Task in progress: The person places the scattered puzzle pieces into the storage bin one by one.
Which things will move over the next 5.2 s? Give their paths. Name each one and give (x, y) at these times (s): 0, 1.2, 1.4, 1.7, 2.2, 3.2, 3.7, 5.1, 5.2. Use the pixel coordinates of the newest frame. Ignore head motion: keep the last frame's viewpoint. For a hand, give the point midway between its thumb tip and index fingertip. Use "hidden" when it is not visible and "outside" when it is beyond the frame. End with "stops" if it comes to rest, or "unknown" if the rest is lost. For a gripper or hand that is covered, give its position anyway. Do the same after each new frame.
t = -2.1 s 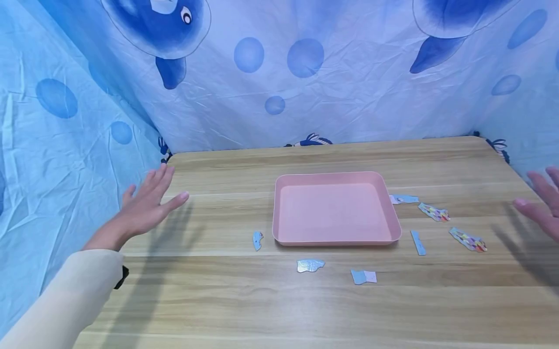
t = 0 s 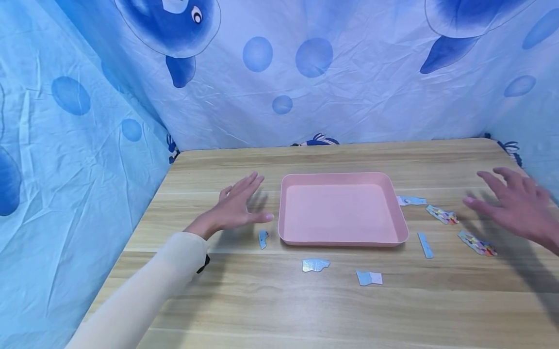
blue and pale pink puzzle piece: (412, 201) (412, 201) (412, 201) (412, 201) (412, 201) (412, 201) (411, 201) (413, 189) (413, 187)
left hand: (263, 196) (278, 215) (278, 216) stops
right hand: (475, 184) (439, 192) (432, 193) (426, 194) (421, 196) (412, 201) (411, 203) (417, 195) (417, 193)

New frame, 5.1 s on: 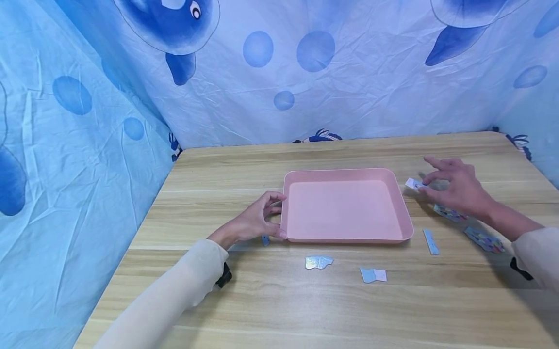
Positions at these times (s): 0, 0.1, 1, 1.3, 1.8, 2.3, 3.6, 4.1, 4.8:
blue and pale pink puzzle piece: (418, 185) (418, 183) (400, 175) (391, 173) (369, 166) (350, 162) (311, 186) (306, 197) (308, 198)
right hand: (422, 191) (422, 189) (404, 179) (395, 178) (372, 169) (351, 166) (308, 188) (304, 197) (305, 199)

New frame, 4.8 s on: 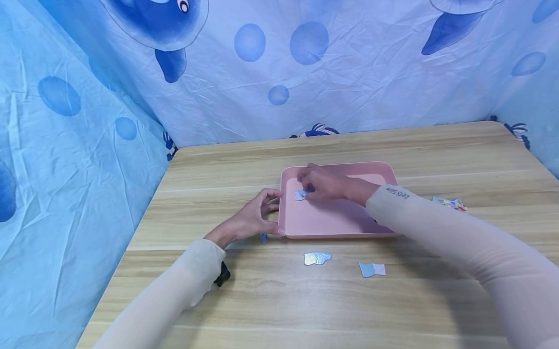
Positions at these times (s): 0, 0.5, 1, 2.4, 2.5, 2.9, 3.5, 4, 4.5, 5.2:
right hand: (302, 196) (302, 194) (304, 192) (346, 167) (350, 166) (368, 162) (401, 165) (427, 171) (441, 185) (441, 203)

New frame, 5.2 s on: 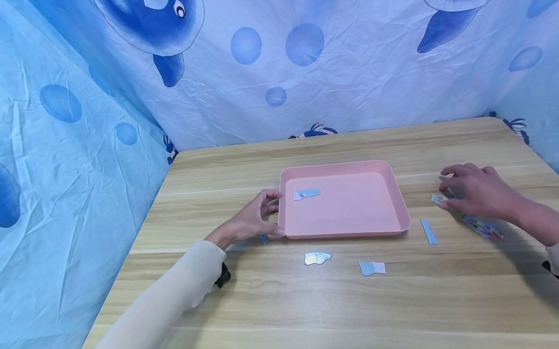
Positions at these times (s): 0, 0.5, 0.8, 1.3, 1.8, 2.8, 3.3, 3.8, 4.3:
short multicolored puzzle piece: (444, 200) (444, 199) (443, 199) (444, 196) (437, 182) (398, 163) (372, 163) (355, 169) (339, 177)
right hand: (439, 200) (439, 203) (438, 204) (440, 200) (434, 186) (394, 166) (369, 166) (352, 173) (336, 181)

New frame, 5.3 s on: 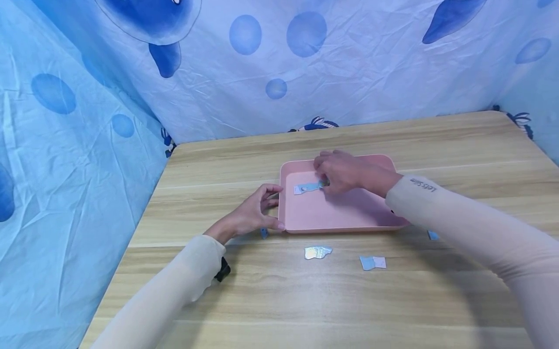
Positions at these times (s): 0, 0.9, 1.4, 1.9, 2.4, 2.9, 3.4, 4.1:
right hand: (322, 186) (329, 185) (324, 181) (327, 170) (344, 162) (361, 158) (384, 160) (416, 170)

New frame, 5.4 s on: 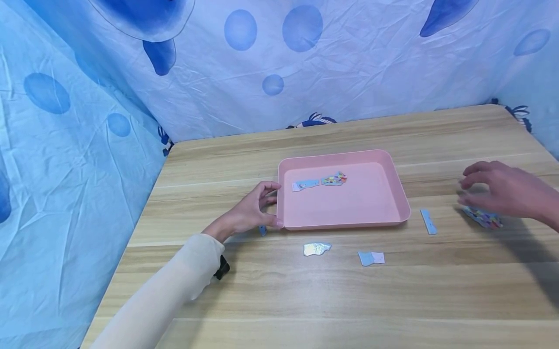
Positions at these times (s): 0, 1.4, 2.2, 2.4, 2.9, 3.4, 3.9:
long multicolored puzzle piece: (482, 217) (480, 214) (477, 217) (474, 218) (474, 208) (465, 194) (447, 181)
right hand: (461, 198) (479, 222) (477, 224) (475, 224) (479, 213) (469, 200) (451, 187)

